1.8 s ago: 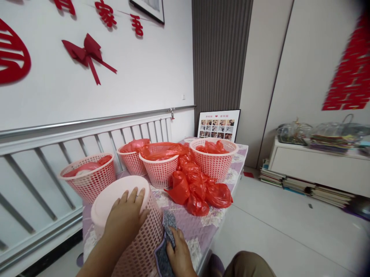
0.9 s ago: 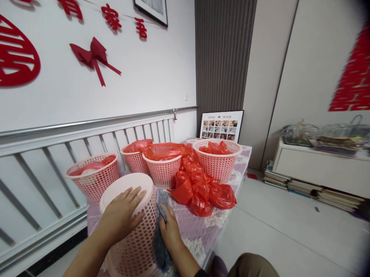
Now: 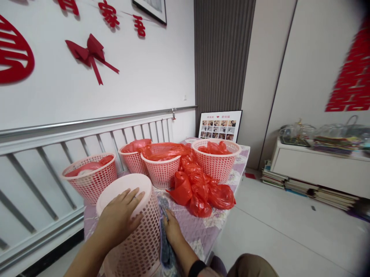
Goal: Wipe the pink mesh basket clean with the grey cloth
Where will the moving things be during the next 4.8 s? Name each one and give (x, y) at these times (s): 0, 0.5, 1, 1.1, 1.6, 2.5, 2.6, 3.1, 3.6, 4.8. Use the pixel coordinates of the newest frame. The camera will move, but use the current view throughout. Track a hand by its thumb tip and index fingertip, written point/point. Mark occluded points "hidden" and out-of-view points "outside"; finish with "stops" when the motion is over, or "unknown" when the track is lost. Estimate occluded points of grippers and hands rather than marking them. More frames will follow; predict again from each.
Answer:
pink mesh basket: (130, 222) (131, 224) (130, 225) (129, 226) (129, 225) (132, 225) (137, 224) (141, 221) (140, 221) (136, 223)
grey cloth: (165, 235) (148, 203) (164, 237) (159, 233) (157, 239) (163, 246) (167, 249) (169, 247) (166, 236) (160, 221)
left hand: (137, 213)/(143, 193) (135, 212)/(143, 194) (137, 212)/(143, 193) (138, 213)/(143, 193) (137, 213)/(143, 194) (139, 215)/(145, 196) (140, 221)/(149, 200) (151, 193)/(148, 178) (156, 192)/(151, 179) (150, 200)/(148, 183)
right hand: (162, 213)/(159, 207) (146, 208)/(146, 194) (162, 239)/(163, 225) (158, 235)/(158, 221) (154, 251)/(152, 231) (165, 246)/(166, 230) (169, 244)/(169, 229) (171, 248)/(172, 231) (165, 241)/(166, 224) (161, 216)/(161, 200)

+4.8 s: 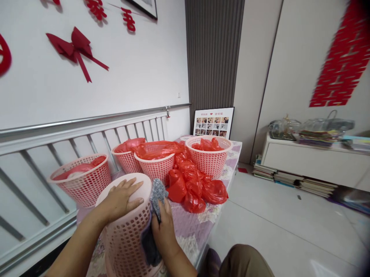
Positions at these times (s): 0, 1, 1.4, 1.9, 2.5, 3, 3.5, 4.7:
grey cloth: (154, 219) (164, 237) (148, 226) (163, 248) (157, 220) (169, 241) (167, 239) (150, 219)
left hand: (142, 199)/(142, 182) (143, 198)/(142, 182) (142, 198)/(142, 182) (143, 199)/(142, 182) (144, 207)/(146, 186) (140, 208)/(143, 184) (142, 186)/(132, 176) (136, 190)/(132, 177)
right hand: (155, 214)/(155, 198) (163, 246)/(162, 227) (147, 238)/(147, 218) (170, 260)/(162, 244) (158, 211)/(156, 195) (171, 234)/(170, 221) (169, 238)/(169, 225) (151, 213)/(150, 200)

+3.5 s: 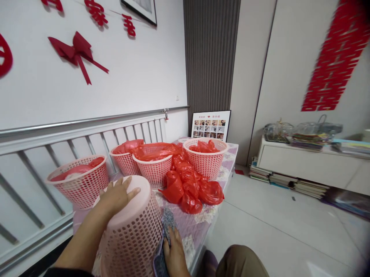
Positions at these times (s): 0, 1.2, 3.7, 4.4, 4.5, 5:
grey cloth: (164, 240) (147, 219) (159, 248) (160, 238) (161, 239) (147, 201)
left hand: (140, 186)/(130, 177) (134, 190)/(131, 178) (131, 194)/(131, 179) stops
right hand: (166, 239)/(166, 226) (148, 213)/(148, 200) (159, 257)/(165, 230) (155, 210)/(154, 202) (157, 212)/(156, 206) (144, 181)/(142, 173)

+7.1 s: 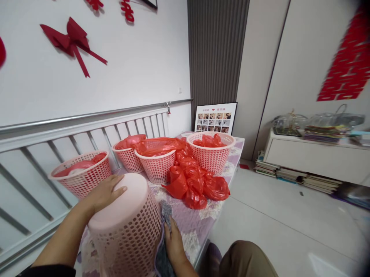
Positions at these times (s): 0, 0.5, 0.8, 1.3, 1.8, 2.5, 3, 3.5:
pink mesh basket: (125, 225) (125, 224) (125, 223) (127, 222) (127, 224) (128, 232) (127, 228) (124, 224)
grey cloth: (148, 221) (145, 211) (165, 234) (151, 195) (170, 229) (149, 223) (131, 218) (160, 222)

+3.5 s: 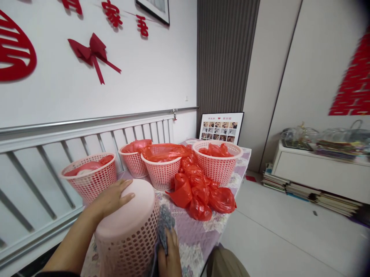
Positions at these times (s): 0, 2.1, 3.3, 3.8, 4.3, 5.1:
grey cloth: (163, 231) hidden (167, 245) (158, 221) (169, 228) (177, 235)
left hand: (134, 193)/(131, 180) (134, 193)/(132, 181) (137, 185)/(132, 180) (146, 189)/(145, 181) stops

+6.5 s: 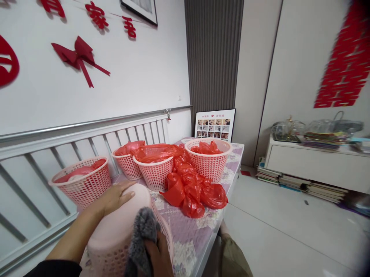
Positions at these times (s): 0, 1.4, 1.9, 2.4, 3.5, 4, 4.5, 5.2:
grey cloth: (142, 238) hidden hidden (165, 239) (157, 230) (143, 216) (154, 232) (157, 235)
left hand: (135, 192)/(135, 181) (133, 190)/(134, 179) (133, 189)/(135, 179) (124, 201)/(120, 189) (122, 197)/(122, 184) stops

